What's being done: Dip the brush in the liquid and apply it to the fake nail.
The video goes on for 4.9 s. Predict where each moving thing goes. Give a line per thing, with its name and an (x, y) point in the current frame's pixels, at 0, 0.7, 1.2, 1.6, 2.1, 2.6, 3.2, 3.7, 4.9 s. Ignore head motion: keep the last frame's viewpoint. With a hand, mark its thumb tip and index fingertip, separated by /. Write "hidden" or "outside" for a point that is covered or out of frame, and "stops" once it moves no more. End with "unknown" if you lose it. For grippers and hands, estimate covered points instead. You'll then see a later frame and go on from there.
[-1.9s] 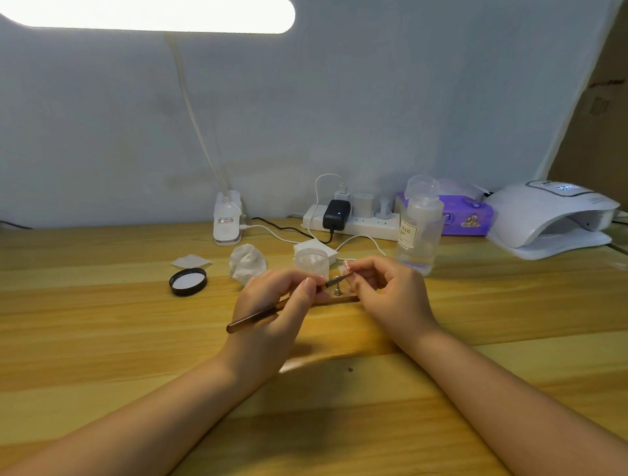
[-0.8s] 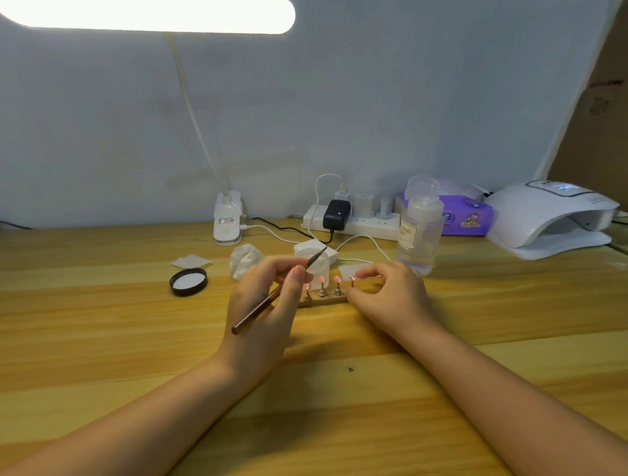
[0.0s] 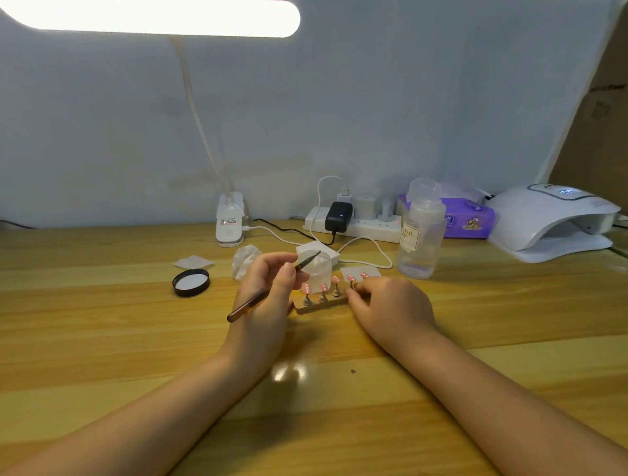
brown nail brush: (272, 288) (297, 302) (297, 308) (292, 304) (288, 300) (286, 304) (286, 300) (279, 293) (275, 290)
pink fake nail on metal peg: (365, 277) (351, 275) (345, 270) (347, 270) (346, 270) (347, 269) (346, 269) (349, 270) (366, 281)
left hand: (289, 263)/(299, 255) (324, 283)/(328, 268) (325, 289)/(337, 283) (316, 278)/(330, 277) (312, 280)/(324, 278) (317, 283)/(327, 285) (314, 278)/(324, 276) (298, 269)/(313, 270) (297, 268)/(310, 269)
right hand: (348, 280)/(352, 287) (347, 278)/(348, 278) (349, 276)/(344, 264) (349, 274)/(343, 265) (348, 274)/(342, 267) (349, 275)/(343, 268) (349, 274)/(343, 267) (347, 274)/(345, 272) (370, 286)/(376, 274)

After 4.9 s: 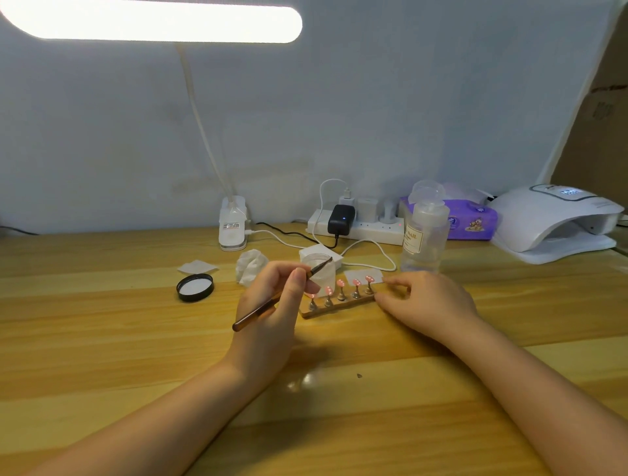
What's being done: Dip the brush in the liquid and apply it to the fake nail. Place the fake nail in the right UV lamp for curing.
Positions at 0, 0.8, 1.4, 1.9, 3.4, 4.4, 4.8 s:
brown nail brush: (281, 294) (271, 291) (256, 274) (292, 259) (471, 274) (468, 277) (488, 278)
wooden nail display stand: (341, 305) (339, 312) (347, 291) (478, 266) (564, 244) stops
pink fake nail on metal peg: (356, 288) (357, 297) (363, 280) (496, 254) hidden hidden hidden
pink fake nail on metal peg: (370, 284) (372, 295) (380, 278) (521, 254) hidden hidden hidden
left hand: (302, 272)/(315, 274) (291, 267)/(306, 269) (274, 246)/(288, 245) (317, 232)/(326, 233) (492, 256)/(495, 275) (482, 261)/(490, 275) (499, 266)/(495, 268)
right hand: (374, 289)/(380, 277) (363, 311)/(364, 295) (375, 295)/(377, 283) (521, 284)/(510, 264) (552, 247)/(569, 250) (562, 204)/(572, 188) (529, 239)/(499, 226)

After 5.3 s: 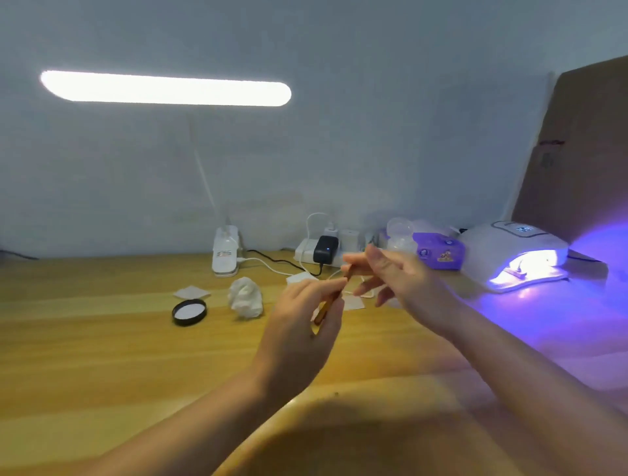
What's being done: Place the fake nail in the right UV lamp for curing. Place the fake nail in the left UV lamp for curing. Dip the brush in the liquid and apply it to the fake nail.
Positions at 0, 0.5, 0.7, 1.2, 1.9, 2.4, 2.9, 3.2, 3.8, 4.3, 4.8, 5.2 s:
brown nail brush: (334, 296) (161, 305) (112, 323) (66, 327) (61, 329) (73, 338) (100, 332) (239, 304) (354, 301) (333, 306) (285, 333) (260, 329)
wooden nail display stand: hidden hidden hidden outside outside outside outside (74, 227) (292, 300) (316, 339) (307, 344) (307, 344)
pink fake nail on metal peg: hidden hidden hidden hidden hidden hidden hidden (31, 242) (255, 304) (285, 331) (283, 333) (280, 334)
left hand: (342, 297)/(348, 279) outside/(6, 314) outside outside outside outside outside (51, 246)/(22, 236) (265, 318)/(261, 298) (290, 348)/(277, 318) (300, 341)/(282, 308) (274, 319)/(277, 312)
right hand: (369, 246)/(339, 259) (167, 296)/(169, 275) (115, 322)/(116, 291) (70, 344)/(67, 300) (58, 345)/(57, 301) (69, 355)/(73, 325) (131, 325)/(98, 311) (258, 299)/(232, 286) (370, 308)/(349, 284) (354, 315)/(331, 282) (315, 334)/(290, 298) (310, 339)/(295, 323)

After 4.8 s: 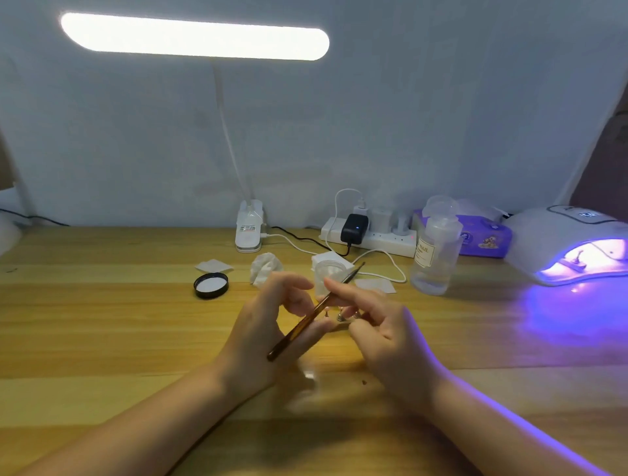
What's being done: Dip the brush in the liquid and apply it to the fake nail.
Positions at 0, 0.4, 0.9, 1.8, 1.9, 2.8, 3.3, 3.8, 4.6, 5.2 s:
brown nail brush: (316, 311) (289, 305) (286, 295) (297, 301) (300, 304) (309, 311) (296, 298) (281, 237) (300, 263) (279, 248)
wooden nail display stand: (341, 325) (341, 325) (338, 325) (349, 325) (352, 326) (352, 323) (355, 319) stops
pink fake nail on metal peg: (312, 311) (310, 312) (311, 313) (322, 317) (327, 318) (334, 322) (345, 315) (342, 320) (337, 320) (336, 321)
small translucent jar: (330, 278) (330, 278) (330, 278) (330, 278) (330, 278) (330, 278) (330, 278) (330, 278) (330, 281) (313, 278)
left hand: (333, 321)/(313, 285) (304, 296)/(308, 289) (309, 301)/(302, 290) (318, 330)/(313, 296) (325, 334)/(318, 299) (331, 336)/(324, 302) (316, 297)/(325, 288) (289, 230)/(301, 229) (341, 288)/(307, 248) (305, 275)/(292, 240)
right hand: (348, 315)/(323, 274) (343, 320)/(326, 302) (337, 321)/(338, 312) (327, 326)/(321, 316) (327, 325)/(322, 321) (333, 327)/(329, 323) (343, 323)/(341, 316) (338, 327)/(338, 323) stops

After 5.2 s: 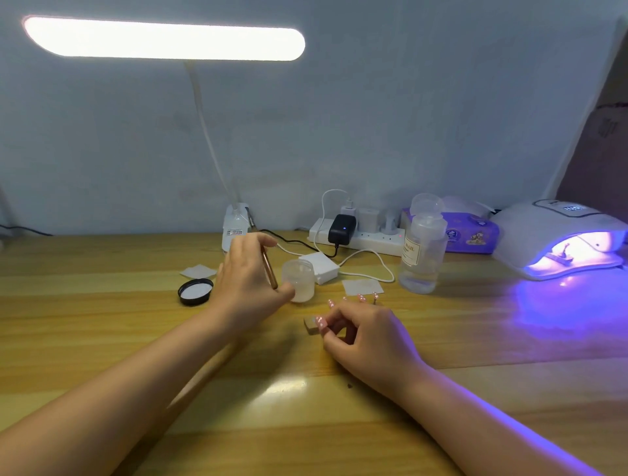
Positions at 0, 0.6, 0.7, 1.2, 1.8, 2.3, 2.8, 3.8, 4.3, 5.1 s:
brown nail brush: (263, 251) (241, 228) (247, 235) (315, 326) (334, 330) (333, 334) (333, 334) (331, 325) (317, 324) (263, 229)
pink fake nail on metal peg: (321, 324) (321, 324) (322, 318) (325, 297) (335, 295) (332, 298) (332, 298) (342, 287) (343, 280) (319, 319)
crumpled white tissue: (247, 279) (247, 279) (247, 279) (247, 279) (260, 283) (251, 268) (237, 263) (242, 276) (245, 285) (245, 285)
left hand: (290, 278)/(276, 243) (262, 222)/(265, 229) (261, 231)/(272, 235) (312, 347)/(319, 338) (253, 282)/(261, 276) (253, 252)/(252, 271) (230, 255)/(233, 271) (288, 287)/(284, 272) (328, 335)/(330, 322) (271, 214)/(270, 229)
right hand: (320, 327)/(319, 326) (320, 328)/(318, 327) (322, 324)/(318, 325) (318, 304)/(314, 298) (326, 304)/(326, 300) (324, 310)/(322, 305) (324, 310)/(322, 305) (331, 298)/(331, 292) (332, 291)/(329, 282) (316, 327)/(313, 326)

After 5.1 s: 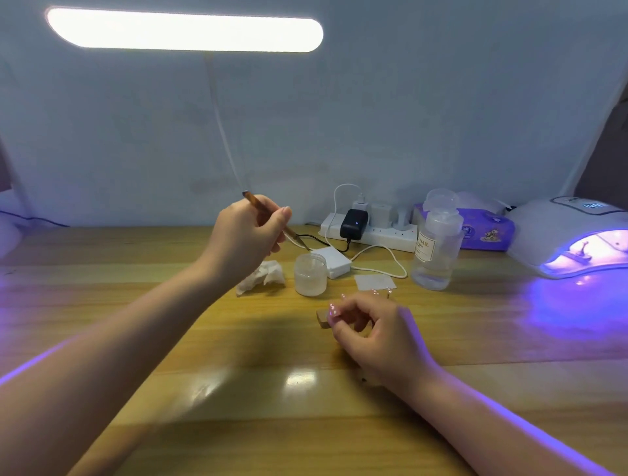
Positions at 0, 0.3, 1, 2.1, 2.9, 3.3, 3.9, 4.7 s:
brown nail brush: (278, 222) (294, 235) (292, 231) (262, 290) (288, 329) (278, 338) (283, 337) (288, 338)
pink fake nail on metal peg: (334, 313) (332, 318) (332, 316) (342, 298) stops
left hand: (286, 207)/(284, 222) (303, 219)/(302, 237) (296, 217)/(298, 231) (272, 274)/(279, 276) (314, 311)/(320, 300) (304, 319)/(315, 318) (307, 316)/(318, 316) (313, 322)/(324, 318)
right hand: (330, 321)/(327, 320) (332, 322)/(326, 320) (331, 322)/(327, 327) (337, 302)/(337, 303) (341, 299)/(340, 295) (341, 299)/(341, 296) (342, 300)/(341, 296) (344, 303)/(342, 298)

